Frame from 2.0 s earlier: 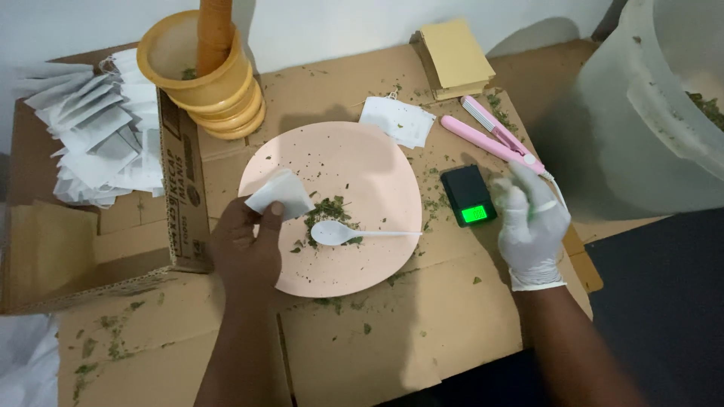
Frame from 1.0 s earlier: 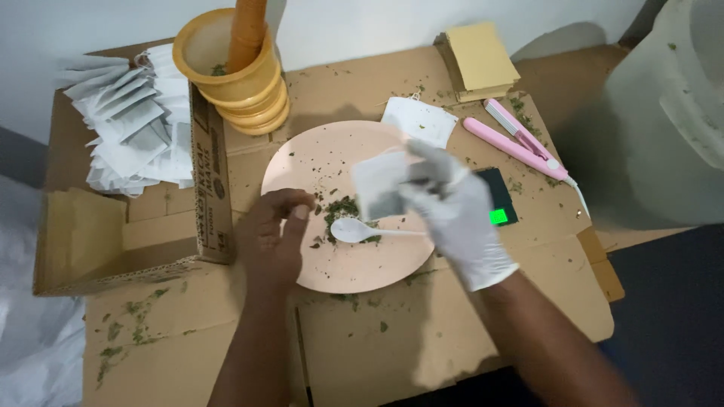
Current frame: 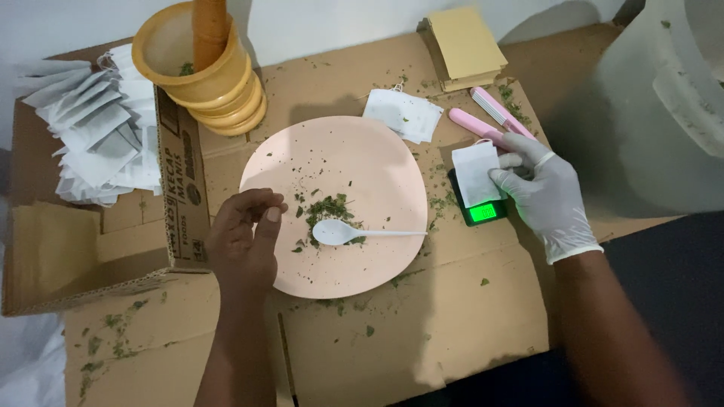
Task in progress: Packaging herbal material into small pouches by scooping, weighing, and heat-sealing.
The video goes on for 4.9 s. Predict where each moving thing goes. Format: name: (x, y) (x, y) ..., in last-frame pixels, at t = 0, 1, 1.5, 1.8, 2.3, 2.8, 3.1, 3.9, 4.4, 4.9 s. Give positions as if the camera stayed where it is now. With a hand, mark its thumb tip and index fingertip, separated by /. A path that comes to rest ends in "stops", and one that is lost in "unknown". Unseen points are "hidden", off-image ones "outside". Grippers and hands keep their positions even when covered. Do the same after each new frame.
white herb-filled tea pouch: (477, 173) (477, 177) (477, 177) (477, 177) (477, 177) (477, 177) (477, 177) (475, 176) (471, 160) (279, 199)
right hand: (491, 173)/(500, 136) (524, 160)/(522, 138) (525, 160)/(523, 138) (524, 161)/(521, 139) (525, 160)/(524, 138) (524, 161)/(522, 139) (524, 158)/(520, 137) (496, 170)/(502, 145) (497, 161)/(507, 129) (301, 199)/(308, 162)

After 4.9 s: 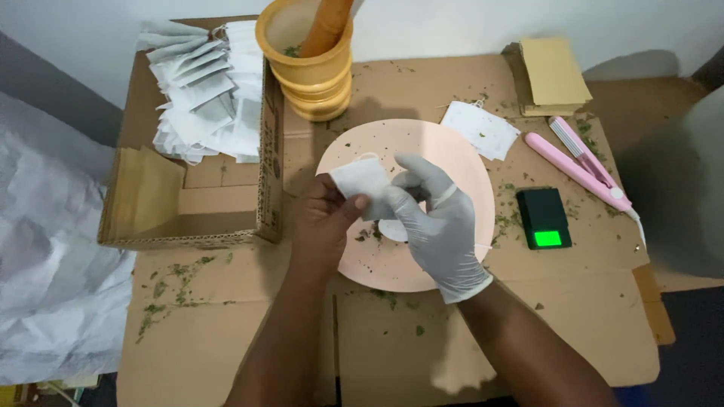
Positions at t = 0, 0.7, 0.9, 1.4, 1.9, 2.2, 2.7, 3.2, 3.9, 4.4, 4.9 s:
white herb-filled tea pouch: (363, 187) (349, 181) (349, 180) (351, 179) (352, 180) (354, 179) (352, 181) (369, 192) (384, 205) (383, 202) (362, 185)
white plastic spoon: (400, 232) (421, 233) (422, 228) (409, 257) (407, 218) (410, 219) (412, 211) (443, 208) (435, 180) (434, 173) (457, 205)
left hand: (363, 199)/(355, 182) (322, 177)/(334, 166) (336, 181)/(329, 169) (326, 174)/(333, 165) (342, 176)/(331, 163) (345, 182)/(334, 168) (333, 171)/(333, 167) (351, 190)/(356, 188) (366, 206)/(371, 201) (363, 204)/(370, 194) (351, 186)/(349, 178)
right hand: (388, 190)/(402, 157) (434, 247)/(433, 233) (438, 239)/(433, 233) (425, 263)/(416, 252) (416, 227)/(411, 214) (420, 228)/(417, 213) (424, 223)/(421, 210) (462, 224)/(456, 210) (470, 184)/(460, 186) (516, 205)/(470, 192) (471, 222)/(465, 211)

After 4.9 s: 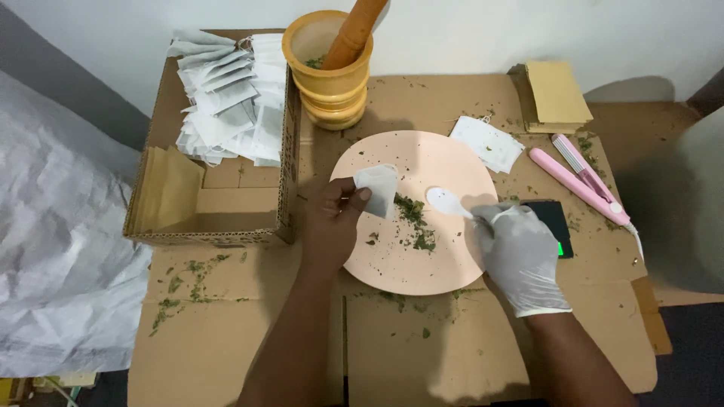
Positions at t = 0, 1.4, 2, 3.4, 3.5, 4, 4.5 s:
white herb-filled tea pouch: (377, 190) (389, 202) (390, 201) (389, 205) (390, 205) (394, 206) (397, 205)
white plastic spoon: (465, 213) (503, 227) stops
left hand: (367, 190)/(364, 183) (393, 207)/(386, 195) (387, 202)/(385, 191) (379, 200)/(373, 190) (382, 201)/(373, 187) (393, 207)/(389, 201) (400, 217)/(392, 195)
right hand: (478, 229)/(472, 219) (396, 197)/(399, 192) (397, 202)/(401, 193) (408, 202)/(409, 196) (408, 203)/(410, 200) (411, 200)/(416, 197) (419, 198)/(422, 193)

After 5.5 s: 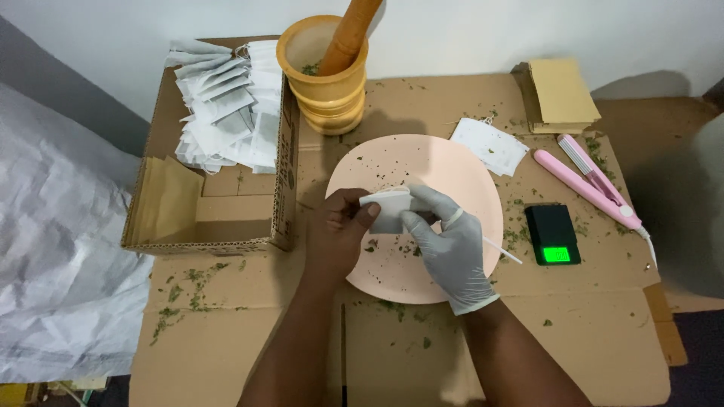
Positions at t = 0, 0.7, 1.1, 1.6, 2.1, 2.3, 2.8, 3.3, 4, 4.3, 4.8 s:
left hand: (377, 209)/(367, 191) (377, 208)/(374, 204) (377, 207)/(378, 202) (388, 213)/(384, 207) (402, 221)/(392, 204) (402, 226)/(391, 204) (390, 218)/(384, 198) (379, 207)/(374, 201) (381, 206)/(375, 198) (378, 204)/(376, 198) (388, 211)/(380, 198)
right hand: (404, 213)/(413, 187) (407, 216)/(418, 183) (406, 216)/(419, 183) (408, 213)/(425, 181) (413, 209)/(431, 179) (413, 211)/(430, 180) (411, 212)/(429, 180) (403, 218)/(416, 184) (409, 212)/(422, 182) stops

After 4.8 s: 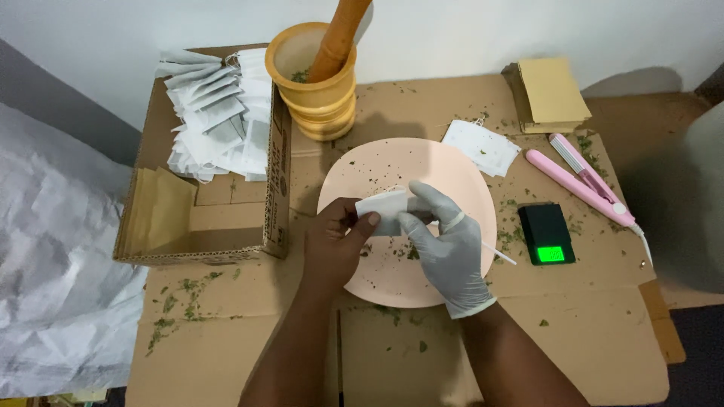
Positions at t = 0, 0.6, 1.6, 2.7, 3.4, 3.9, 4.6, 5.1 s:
left hand: (380, 215)/(372, 202) (380, 223)/(373, 209) (380, 224)/(373, 210) (381, 224)/(372, 219) (375, 226)/(372, 218) (369, 223)/(368, 217) (370, 224)/(367, 218) (376, 227)/(372, 223)
right hand: (402, 217)/(416, 184) (406, 215)/(419, 183) (409, 215)/(422, 185) (548, 231)/(529, 208) (578, 242)/(550, 224) (574, 241)/(546, 228) (619, 257)/(611, 201) (661, 263)/(638, 211)

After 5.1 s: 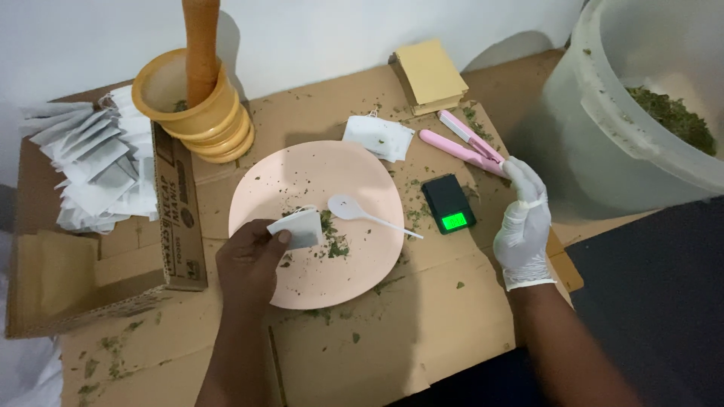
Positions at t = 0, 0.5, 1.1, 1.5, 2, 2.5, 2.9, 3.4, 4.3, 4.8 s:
white herb-filled tea pouch: (297, 228) (306, 221) (419, 187) (446, 184) (453, 185) (448, 188) stops
left hand: (285, 234)/(281, 230) (291, 230)/(286, 225) (401, 192)/(404, 193) (409, 203)/(395, 185) (259, 268)/(249, 257) (259, 265)/(254, 252) stops
right hand: (524, 207)/(505, 165) (516, 192)/(508, 163) (440, 198)/(449, 155) (441, 182)/(459, 125) (462, 190)/(470, 146) (460, 185)/(459, 159) (489, 178)/(488, 159) (497, 175)/(496, 157) (495, 178)/(494, 158) (455, 174)/(457, 156)

